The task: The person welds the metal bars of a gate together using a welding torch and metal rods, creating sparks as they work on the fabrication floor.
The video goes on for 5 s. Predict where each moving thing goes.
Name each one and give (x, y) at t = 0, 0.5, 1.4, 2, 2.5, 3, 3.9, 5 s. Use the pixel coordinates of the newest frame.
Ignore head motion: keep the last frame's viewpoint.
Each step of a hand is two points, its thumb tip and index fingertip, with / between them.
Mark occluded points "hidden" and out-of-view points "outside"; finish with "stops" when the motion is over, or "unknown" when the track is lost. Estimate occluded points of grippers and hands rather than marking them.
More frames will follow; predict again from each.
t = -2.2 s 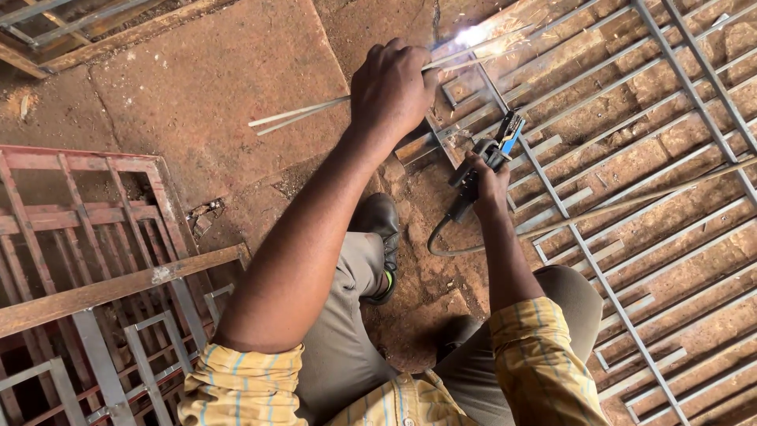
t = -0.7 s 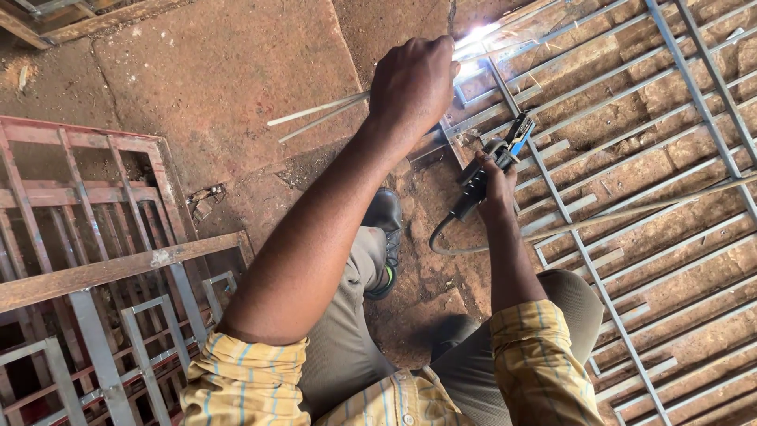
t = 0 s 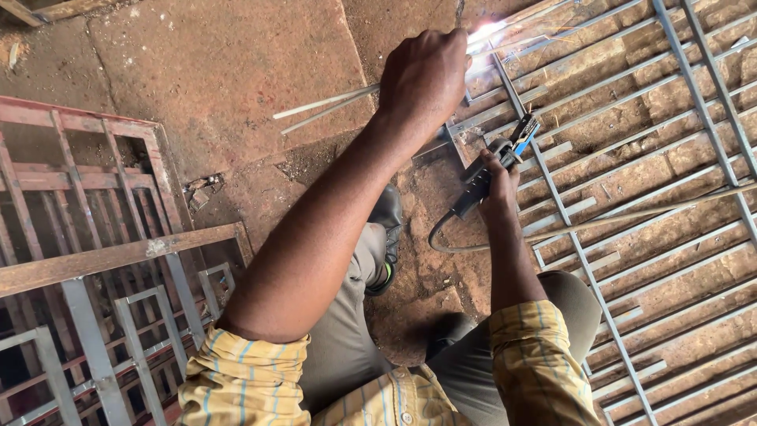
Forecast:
blue and black welding electrode holder: (502, 156) (549, 141) (502, 164) (505, 162) (505, 163) (505, 161) stops
right hand: (486, 155)/(499, 156) (549, 142)/(554, 134) (501, 180)/(515, 141) (504, 179)/(518, 140) (505, 180)/(518, 141) (502, 177)/(519, 140) (503, 175)/(519, 140) (503, 171)/(520, 135)

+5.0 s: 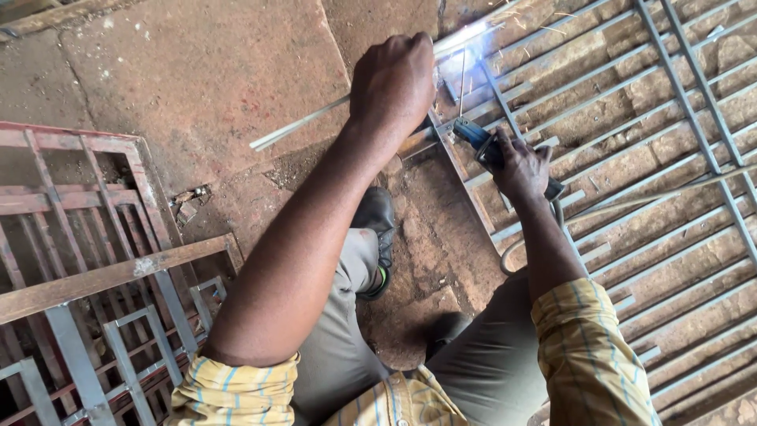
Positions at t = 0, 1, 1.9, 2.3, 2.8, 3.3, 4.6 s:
blue and black welding electrode holder: (488, 149) (497, 147) (488, 146) (491, 147) (473, 188) (462, 229) (486, 178)
bunch of thin grey welding rods: (348, 99) (350, 98) (347, 97) (351, 96) (374, 84) (394, 88) (334, 106)
left hand: (422, 63)/(418, 58) (425, 60)/(423, 59) (422, 64)/(418, 55) (427, 67)/(423, 53) (454, 61)/(454, 56) (482, 54)/(504, 10) (421, 73)/(414, 61)
right hand: (485, 163)/(499, 127) (492, 166)/(511, 126) (482, 166)/(502, 127) (488, 155)/(504, 132) (464, 204)/(496, 174) (454, 245)/(480, 216) (477, 197)/(506, 176)

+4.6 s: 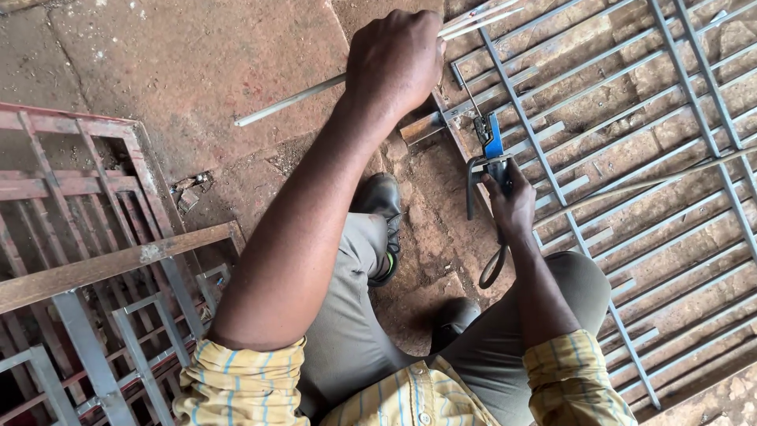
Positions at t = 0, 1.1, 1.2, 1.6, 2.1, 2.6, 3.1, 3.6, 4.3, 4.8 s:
bunch of thin grey welding rods: (343, 79) (349, 81) (349, 82) (349, 83) (349, 83) (352, 87) (333, 133) (345, 118) stops
left hand: (434, 44)/(426, 31) (440, 47)/(430, 35) (441, 45)/(432, 28) (437, 44)/(435, 22) (443, 45)/(435, 21) (439, 49)/(435, 27) (443, 50)/(447, 35) (451, 63)/(446, 48) (460, 81)/(457, 49) (445, 43)/(456, 41)
right hand: (485, 177)/(513, 157) (488, 177)/(506, 161) (488, 176)/(509, 158) (487, 176)/(496, 166) (489, 174)/(503, 162) (488, 175)/(510, 157) (495, 190)/(522, 170) stops

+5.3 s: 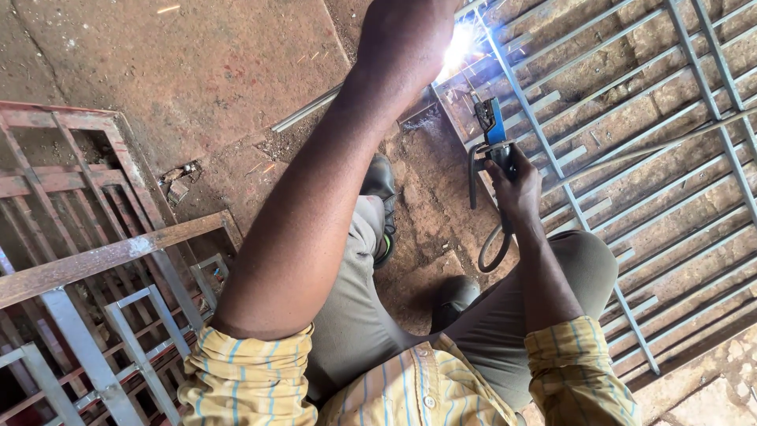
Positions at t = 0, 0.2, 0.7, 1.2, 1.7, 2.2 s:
blue and black welding electrode holder: (497, 142) (498, 143) (498, 141) (512, 178) (497, 187) (497, 185)
bunch of thin grey welding rods: (336, 93) (336, 94) (336, 92) (370, 72) (390, 73) (387, 73)
left hand: (433, 10)/(447, 5) (435, 6)/(446, 4) (450, 38)/(446, 9) (466, 17)/(463, 25) (480, 23)/(481, 40) (478, 36)/(484, 36)
right hand: (489, 165)/(513, 142) (489, 165)/(512, 144) (490, 161)/(516, 140) (501, 196)/(519, 178) (488, 205)/(507, 186) (488, 204)/(502, 187)

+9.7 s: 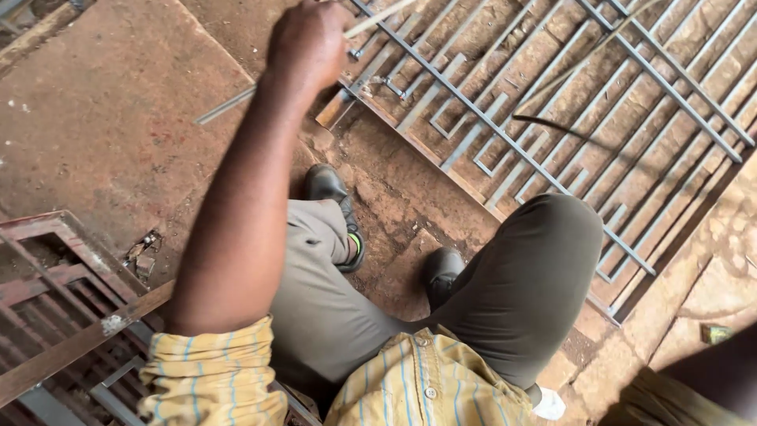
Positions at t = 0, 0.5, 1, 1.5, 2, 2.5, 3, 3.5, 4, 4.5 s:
blue and black welding electrode holder: (521, 173) (561, 190) (507, 181) (503, 180) (502, 179) (501, 179) (499, 178) (499, 177) (509, 177) (515, 186)
bunch of thin grey welding rods: (251, 93) (288, 56) (347, 70) (385, 58) (376, 55) (372, 58) (374, 60) (373, 64) (350, 78) (336, 74)
left hand: (339, 40)/(338, 36) (380, 29)/(380, 26) (381, 63)/(389, 58) (381, 68)/(383, 49) (375, 65)/(377, 46) (368, 66)/(369, 50) (371, 68)/(373, 51) (369, 68)/(375, 57) (377, 74)/(388, 74) (366, 77)/(372, 68)
right hand: (740, 186)/(728, 169) (584, 211)/(576, 205) (488, 208)/(511, 186) (485, 209)/(506, 185) (485, 208)/(506, 183) (484, 207)/(506, 183) (483, 207)/(505, 182) (483, 206)/(505, 183) (488, 206)/(510, 181) (491, 209)/(513, 187)

